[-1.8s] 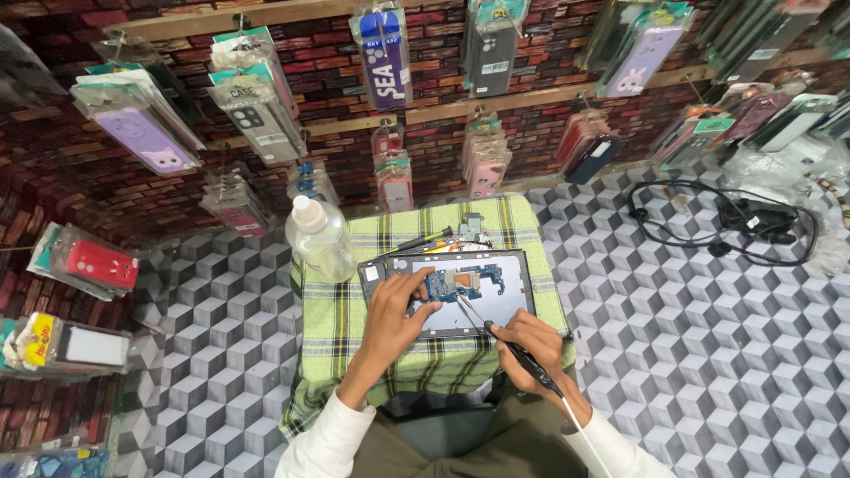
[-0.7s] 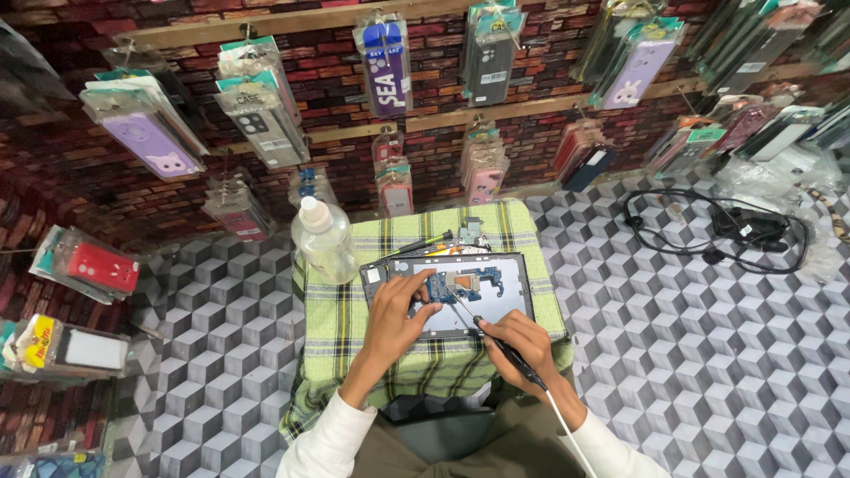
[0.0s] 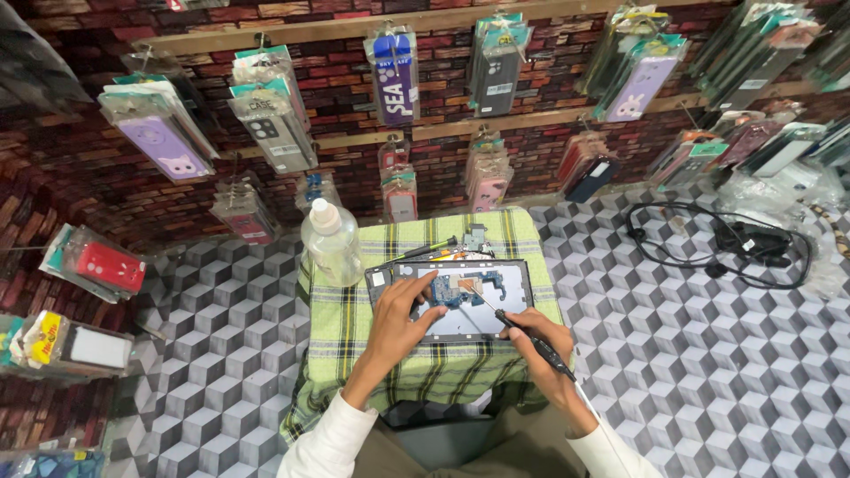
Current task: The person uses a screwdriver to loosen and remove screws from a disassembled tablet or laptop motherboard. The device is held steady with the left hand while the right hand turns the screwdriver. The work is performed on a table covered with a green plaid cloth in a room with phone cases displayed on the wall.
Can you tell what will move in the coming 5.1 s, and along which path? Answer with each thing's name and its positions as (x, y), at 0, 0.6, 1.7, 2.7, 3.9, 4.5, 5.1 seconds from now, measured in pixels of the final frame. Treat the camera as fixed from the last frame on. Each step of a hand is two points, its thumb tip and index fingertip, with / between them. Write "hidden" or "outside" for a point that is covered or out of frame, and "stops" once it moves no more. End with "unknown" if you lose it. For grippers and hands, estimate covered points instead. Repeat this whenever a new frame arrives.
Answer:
blue circuit board: (462, 287) (456, 295) (462, 305) (453, 296) (450, 292) (452, 299) (456, 291)
black-handled corded tool (soldering iron): (526, 333) (532, 330) (529, 328) (523, 335) (515, 348) stops
left hand: (445, 312)/(436, 273) (431, 294)/(426, 287) (450, 330)/(440, 298) (442, 308)/(433, 269) (438, 303)/(426, 264) (429, 293)/(431, 266) (437, 307)/(432, 271)

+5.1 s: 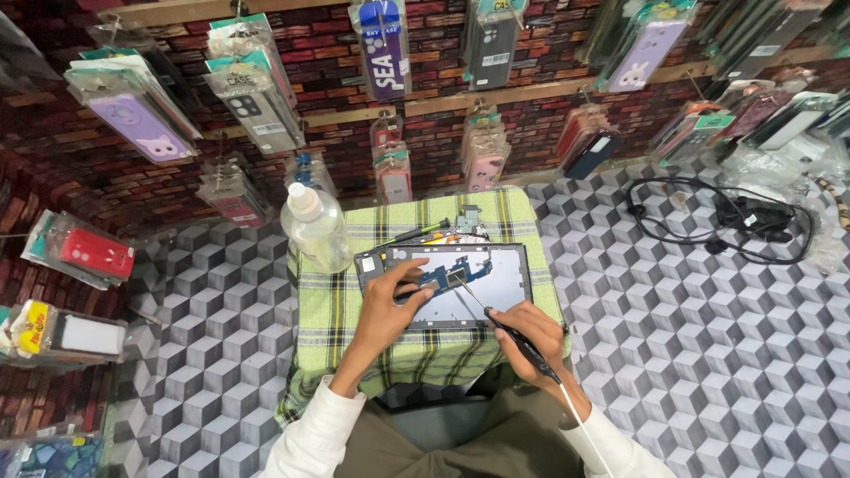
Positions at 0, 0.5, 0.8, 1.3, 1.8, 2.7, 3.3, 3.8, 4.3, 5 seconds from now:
left hand: (432, 292)/(427, 256) (428, 285)/(424, 277) (424, 279)/(421, 274) (425, 279)/(422, 269) (425, 284)/(426, 261) (434, 298)/(430, 257) stops
right hand: (501, 328)/(495, 310) (499, 331)/(495, 312) (495, 333)/(490, 315) (487, 333)/(482, 316) (487, 333)/(480, 315) (485, 332)/(478, 314) (484, 332)/(478, 314) (486, 331)/(480, 314) (486, 339)/(482, 310) (487, 330)/(481, 308)

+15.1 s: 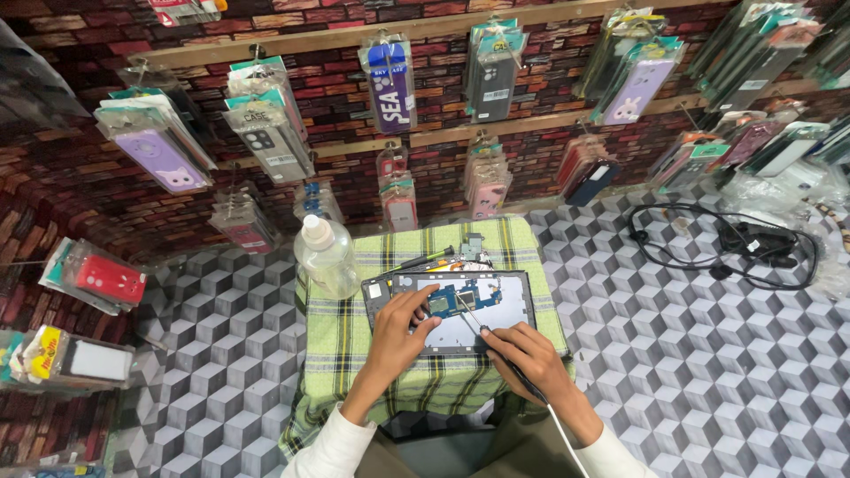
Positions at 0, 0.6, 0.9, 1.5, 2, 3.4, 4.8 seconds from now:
black-handled corded tool (soldering iron): (505, 353) (519, 346) (529, 339) (527, 339) (524, 340) (523, 342) (530, 341)
right hand: (493, 353)/(485, 331) (508, 342)/(502, 324) (517, 336)/(515, 316) (514, 335)/(512, 316) (512, 338)/(510, 318) (510, 340)/(509, 320) (517, 337)/(517, 320)

